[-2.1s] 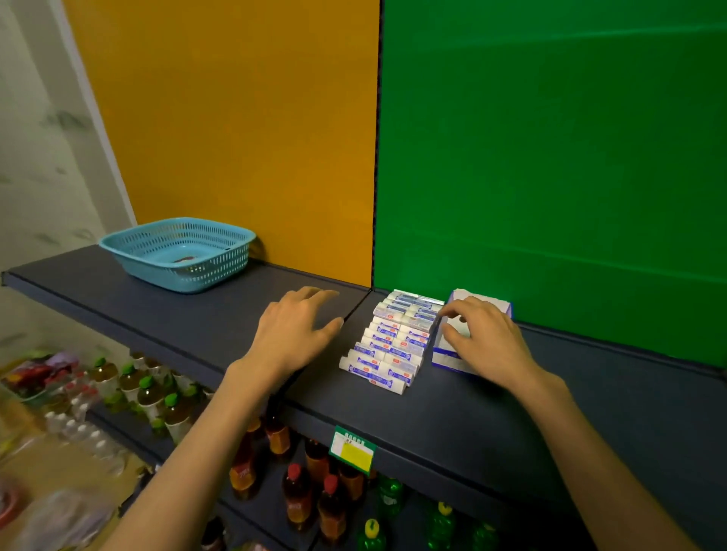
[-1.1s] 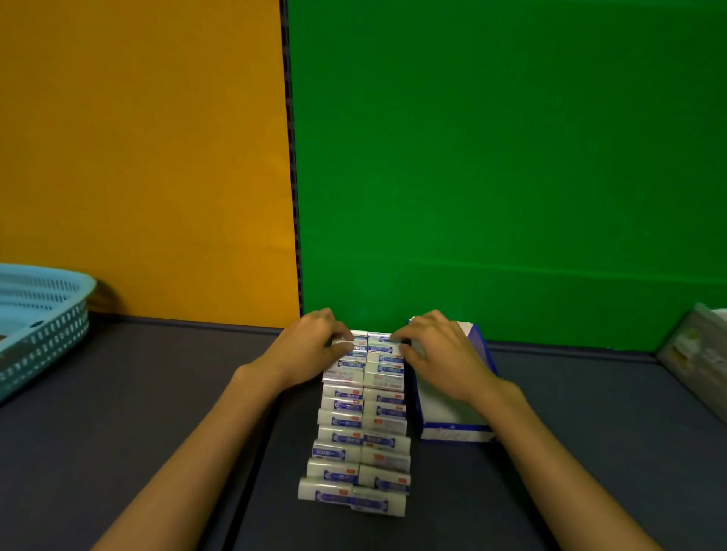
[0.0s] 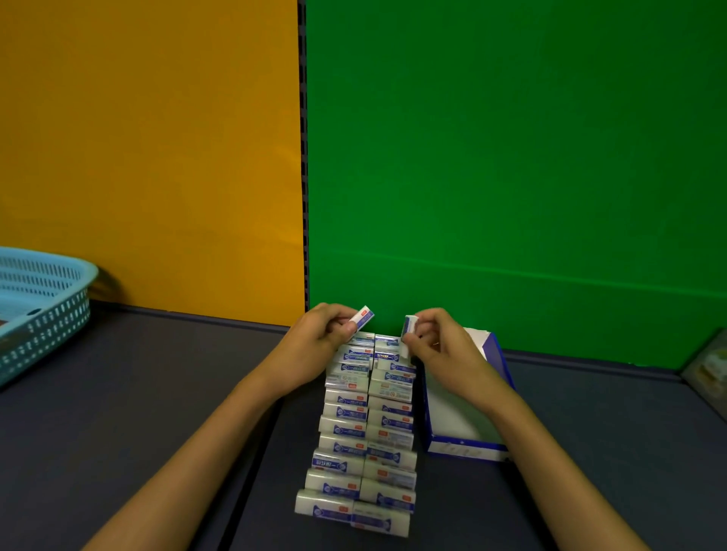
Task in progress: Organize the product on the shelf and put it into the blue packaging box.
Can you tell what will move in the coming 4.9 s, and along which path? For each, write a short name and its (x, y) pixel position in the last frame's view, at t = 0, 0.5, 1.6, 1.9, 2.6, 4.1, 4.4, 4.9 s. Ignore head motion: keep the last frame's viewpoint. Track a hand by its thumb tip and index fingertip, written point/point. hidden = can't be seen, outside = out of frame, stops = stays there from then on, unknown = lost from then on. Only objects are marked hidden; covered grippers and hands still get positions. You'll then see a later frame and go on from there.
white eraser with blue label: (359, 319) (365, 321) (449, 343) (441, 345) (441, 345) hidden hidden hidden
white eraser with blue label: (409, 327) (419, 334) (485, 348) (479, 348) (473, 348) (484, 353) stops
white eraser with blue label: hidden hidden hidden hidden hidden (356, 358) (357, 358) (358, 342)
left hand: (353, 323)/(361, 313) (361, 328)/(369, 316) (432, 329)/(443, 332) (424, 332)/(434, 330) (426, 324)/(437, 324) (346, 353)/(353, 347) (346, 352)/(349, 350) (349, 338)/(358, 330)
right hand: (407, 334)/(410, 327) (415, 344)/(413, 325) (497, 342)/(483, 338) (489, 342)/(472, 336) (495, 344)/(480, 342) (398, 362)/(394, 354) (397, 363)/(396, 355) (394, 364)/(390, 353)

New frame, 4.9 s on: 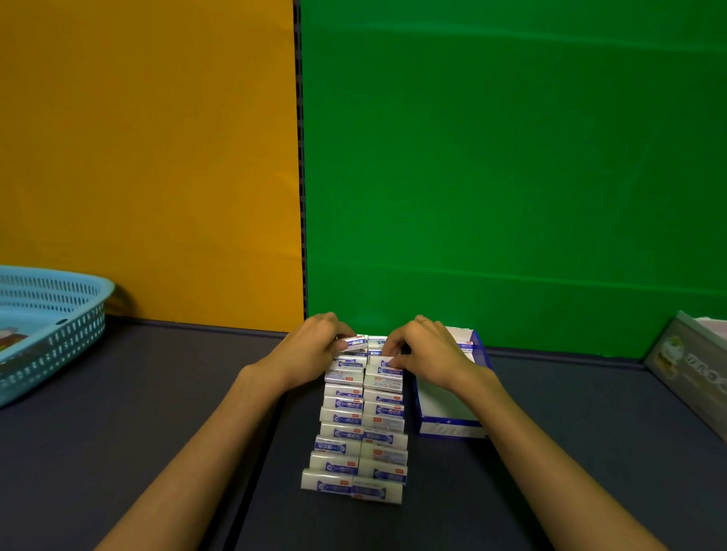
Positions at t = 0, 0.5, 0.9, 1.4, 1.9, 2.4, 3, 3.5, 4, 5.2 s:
white eraser with blue label: (353, 342) (412, 327) (435, 343) (439, 351) (436, 350) (433, 350) hidden hidden hidden (440, 351)
white eraser with blue label: (384, 362) (455, 329) (462, 353) (464, 353) (464, 352) (462, 352) (468, 353) stops
white eraser with blue label: hidden hidden hidden hidden hidden hidden (350, 361) (342, 367) (348, 357) (435, 361)
white eraser with blue label: hidden hidden hidden hidden hidden hidden (382, 369) (383, 372) (392, 360) (456, 363)
left hand: (345, 338)/(353, 331) (405, 325)/(410, 319) (417, 338)/(427, 335) (411, 337)/(421, 338) (408, 336)/(418, 340) (421, 335)/(427, 330) (351, 356)/(354, 352) (345, 365)/(347, 357) (341, 355)/(350, 348) (411, 340)/(427, 337)
right hand: (386, 361)/(382, 351) (460, 333)/(453, 328) (469, 346)/(455, 342) (469, 344)/(453, 341) (467, 344)/(454, 340) (449, 342)/(443, 335) (388, 367)/(384, 361) (387, 370)/(385, 359) (397, 359)/(391, 353) (457, 353)/(457, 350)

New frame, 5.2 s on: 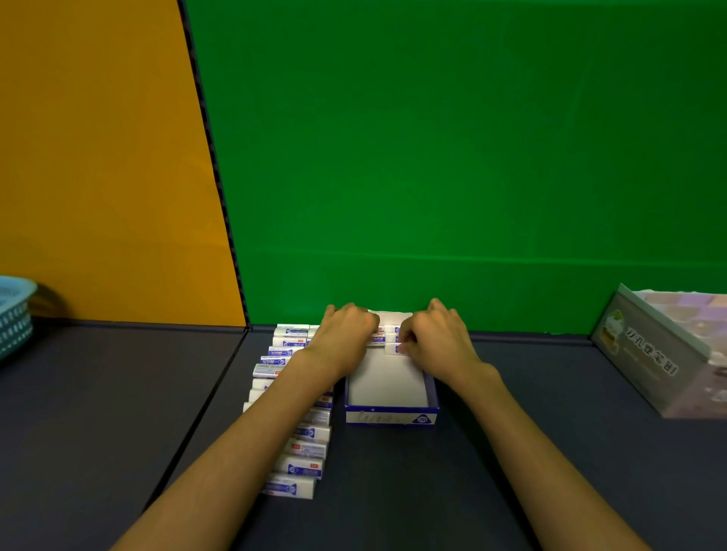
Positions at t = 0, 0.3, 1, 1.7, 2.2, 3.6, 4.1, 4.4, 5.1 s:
white eraser with blue label: hidden hidden hidden (278, 356) (272, 372) (281, 326) (330, 325) (370, 337) (378, 356)
white eraser with blue label: hidden hidden hidden (312, 362) (311, 375) (340, 345) (384, 348) (400, 357) (399, 356)
left hand: (349, 328)/(369, 324) (350, 329)/(368, 327) (352, 333)/(364, 334) (287, 348)/(290, 340) (275, 378)/(281, 359) (290, 333)/(288, 330) (338, 322)/(349, 313) (379, 335)/(384, 327) (370, 348)/(379, 339)
right hand: (397, 339)/(398, 336) (405, 334)/(402, 336) (401, 343)/(399, 332) (316, 354)/(315, 353) (307, 381)/(305, 364) (341, 357)/(323, 343) (381, 350)/(380, 341) (399, 351)/(395, 345) (402, 348)/(396, 340)

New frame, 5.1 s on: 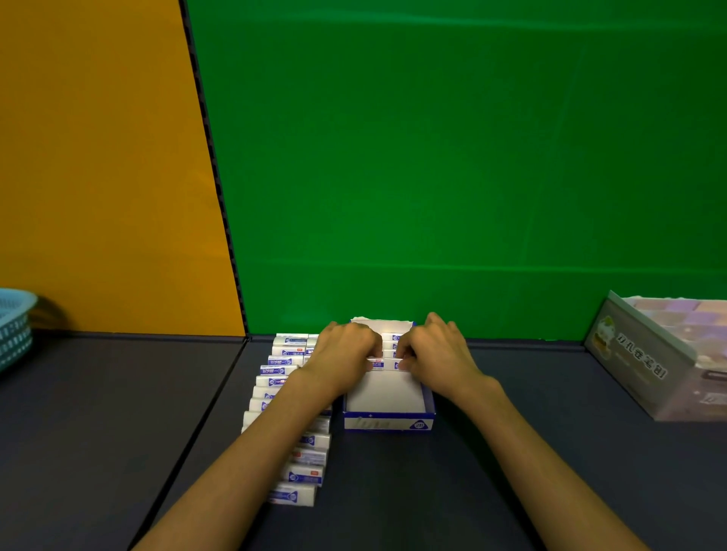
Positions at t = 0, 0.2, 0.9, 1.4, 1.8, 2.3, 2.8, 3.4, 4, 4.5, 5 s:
white eraser with blue label: hidden hidden hidden (286, 338) (286, 338) (292, 338) (287, 339) (273, 321) (270, 318) (276, 318) (280, 324)
white eraser with blue label: hidden hidden hidden (315, 338) (315, 338) (322, 340) (325, 338) (323, 335) (324, 326) (330, 319) (332, 326)
left hand: (368, 355)/(377, 347) (359, 351)/(373, 348) (348, 333)/(349, 323) (278, 361)/(280, 347) (282, 348)/(283, 343) (283, 338)/(276, 352) (285, 343)/(288, 335) (281, 325)/(286, 311) (278, 328)/(272, 319) (284, 323)/(287, 317) (288, 328)/(291, 321)
right hand: (399, 356)/(394, 347) (398, 355)/(394, 346) (377, 347)/(380, 340) (318, 355)/(317, 353) (321, 344)/(318, 349) (331, 338)/(332, 341) (328, 341)/(325, 324) (324, 338)/(319, 328) (334, 325)/(317, 320) (322, 329)/(322, 320) (327, 333)/(331, 321)

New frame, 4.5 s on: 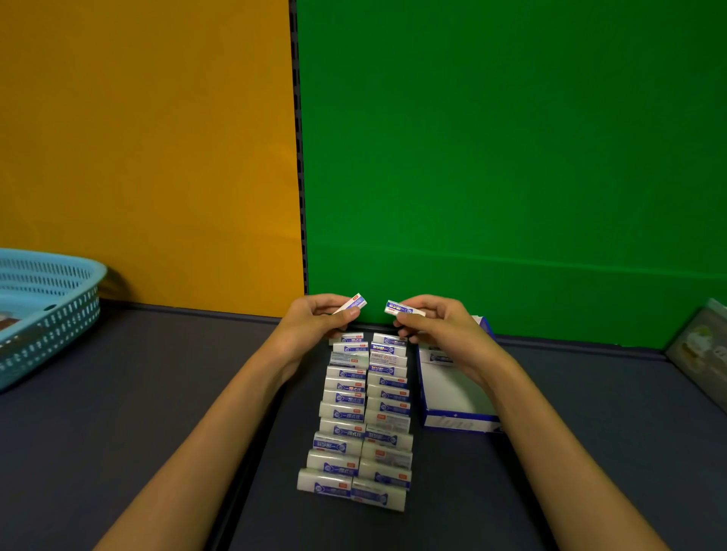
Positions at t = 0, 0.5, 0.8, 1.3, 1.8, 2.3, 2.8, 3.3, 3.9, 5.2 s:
white eraser with blue label: (350, 306) (354, 312) (356, 314) (421, 324) (453, 360) (450, 370) (450, 372) hidden hidden (441, 370)
white eraser with blue label: (404, 310) (407, 317) (406, 322) (473, 334) (478, 372) (479, 374) (478, 377) (482, 377) stops
white eraser with blue label: (348, 337) (348, 337) (348, 337) (348, 337) (348, 337) (348, 337) (348, 337) (348, 337) (351, 336) (368, 314)
white eraser with blue label: (390, 340) (390, 340) (390, 340) (390, 340) (390, 340) (390, 340) (390, 340) (390, 340) (385, 338) (404, 304)
left hand: (358, 311)/(358, 304) (362, 317)/(362, 309) (365, 319)/(365, 311) (429, 329)/(430, 317) (451, 360)/(449, 345) (442, 372)/(445, 355) (441, 363)/(444, 351) (360, 354)/(360, 346) (347, 325)/(348, 325) (364, 316)/(369, 313)
right hand: (397, 320)/(395, 311) (403, 325)/(406, 312) (401, 330)/(401, 313) (470, 339)/(474, 335) (474, 372)/(479, 367) (477, 369)/(474, 364) (473, 370)/(470, 361) (405, 344)/(397, 341) (400, 331)/(392, 331) (410, 305)/(403, 292)

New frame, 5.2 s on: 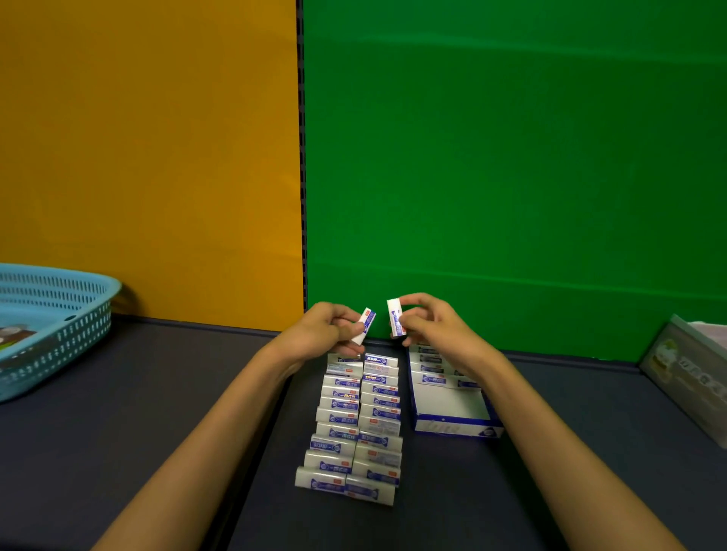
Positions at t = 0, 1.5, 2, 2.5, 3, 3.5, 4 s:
white eraser with blue label: (362, 326) (440, 387) (439, 390) (432, 390) hidden hidden hidden
white eraser with blue label: (395, 317) (458, 393) (459, 391) (457, 393) hidden hidden hidden
white eraser with blue label: hidden (345, 358) (345, 358) (345, 358) (345, 358) (349, 356) (344, 337)
white eraser with blue label: (381, 360) (381, 360) (381, 360) (381, 360) (381, 360) (377, 358) (381, 341)
left hand: (359, 328)/(363, 325) (421, 371)/(427, 370) (423, 372)/(425, 369) (412, 357)/(412, 343) (331, 348)/(337, 345) (344, 354)/(347, 354) (337, 332)/(343, 334)
right hand: (401, 318)/(394, 307) (464, 396)/(460, 384) (465, 392)/(463, 384) (450, 378)/(446, 374) (388, 344)/(381, 342) (384, 351)/(378, 347) (384, 346)/(380, 336)

